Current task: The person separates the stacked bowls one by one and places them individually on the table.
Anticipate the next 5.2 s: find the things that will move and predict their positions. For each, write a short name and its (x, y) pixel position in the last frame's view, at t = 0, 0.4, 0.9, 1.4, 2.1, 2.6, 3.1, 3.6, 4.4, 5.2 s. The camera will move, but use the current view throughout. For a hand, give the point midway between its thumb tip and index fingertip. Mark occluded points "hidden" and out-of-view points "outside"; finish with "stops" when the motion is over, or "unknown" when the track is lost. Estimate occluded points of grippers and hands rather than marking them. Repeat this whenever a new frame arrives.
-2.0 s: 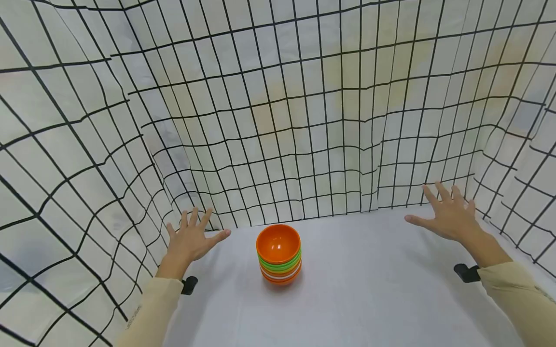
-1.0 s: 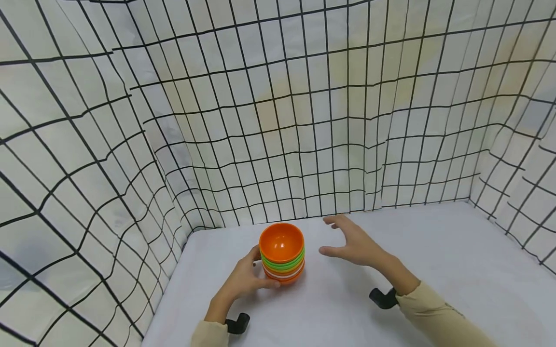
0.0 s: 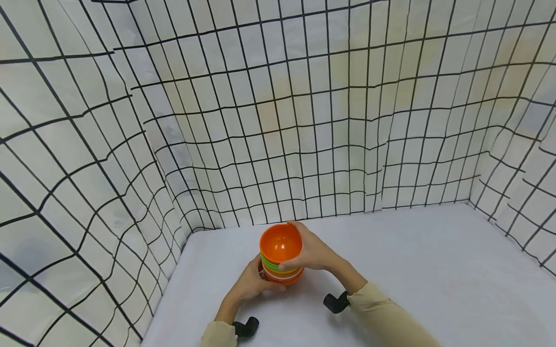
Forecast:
orange plastic bowl: (281, 243) (282, 244) (282, 244) (286, 234) (314, 222) (340, 223) (358, 219) (375, 219) (397, 225) (402, 222)
right hand: (271, 241) (270, 242) (269, 243) (274, 234) (303, 222) (329, 221) (347, 217) (365, 216) (387, 223) (393, 222)

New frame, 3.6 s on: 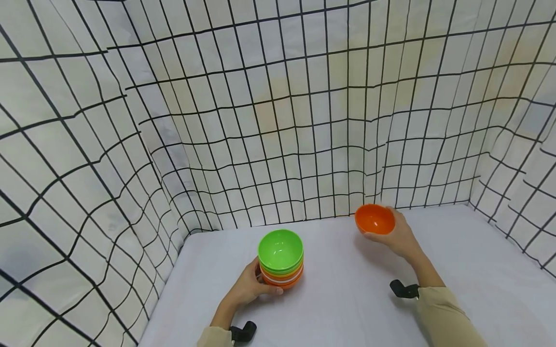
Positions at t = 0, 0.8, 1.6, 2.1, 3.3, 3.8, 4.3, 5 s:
orange plastic bowl: (374, 221) (396, 227) (402, 224) stops
right hand: (364, 218) (387, 225) (393, 224) (393, 221) (391, 220) (405, 216) (381, 200) (333, 217)

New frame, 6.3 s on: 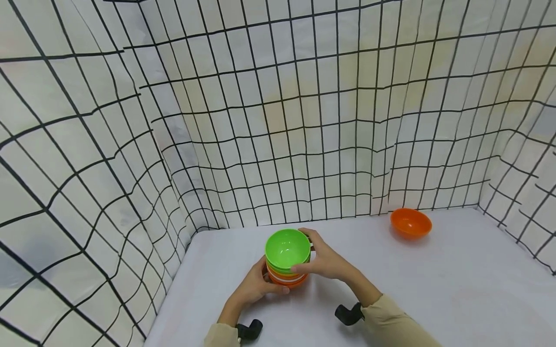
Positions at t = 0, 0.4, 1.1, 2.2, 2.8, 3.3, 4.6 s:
green plastic bowl: (288, 250) (288, 249) (288, 249) (300, 231) (314, 224) (332, 217) (360, 224)
right hand: (284, 247) (280, 246) (279, 246) (292, 230) (305, 223) (322, 216) (350, 223)

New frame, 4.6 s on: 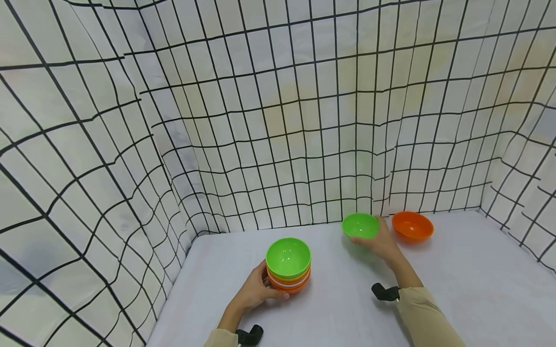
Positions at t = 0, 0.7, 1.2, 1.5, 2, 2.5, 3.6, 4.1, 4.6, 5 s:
right hand: (351, 226) (355, 230) (357, 230) (357, 229) (357, 229) (358, 228) (336, 216) (298, 240) (285, 254) (281, 255)

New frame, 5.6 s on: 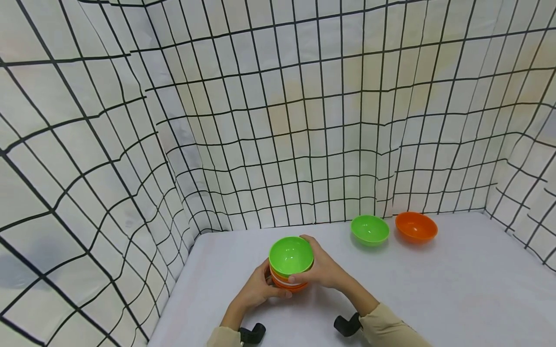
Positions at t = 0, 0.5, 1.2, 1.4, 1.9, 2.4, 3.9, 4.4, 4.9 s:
green plastic bowl: (291, 256) (291, 256) (293, 252) (296, 248) (300, 243) (305, 238) (327, 236) stops
right hand: (283, 254) (281, 255) (284, 251) (287, 247) (292, 241) (296, 237) (319, 236) stops

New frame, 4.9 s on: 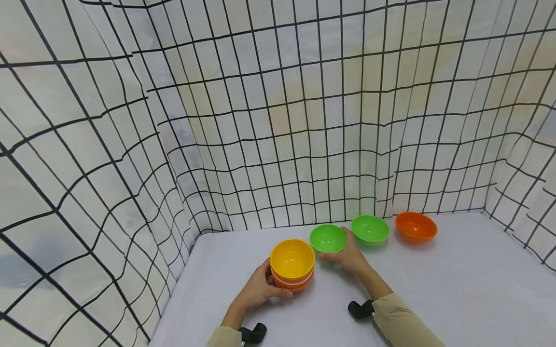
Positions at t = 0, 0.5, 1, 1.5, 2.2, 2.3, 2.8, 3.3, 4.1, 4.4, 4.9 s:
right hand: (321, 239) (320, 236) (318, 234) (319, 234) (319, 234) (320, 235) (326, 241) (321, 238) (291, 255) (288, 255) (286, 255)

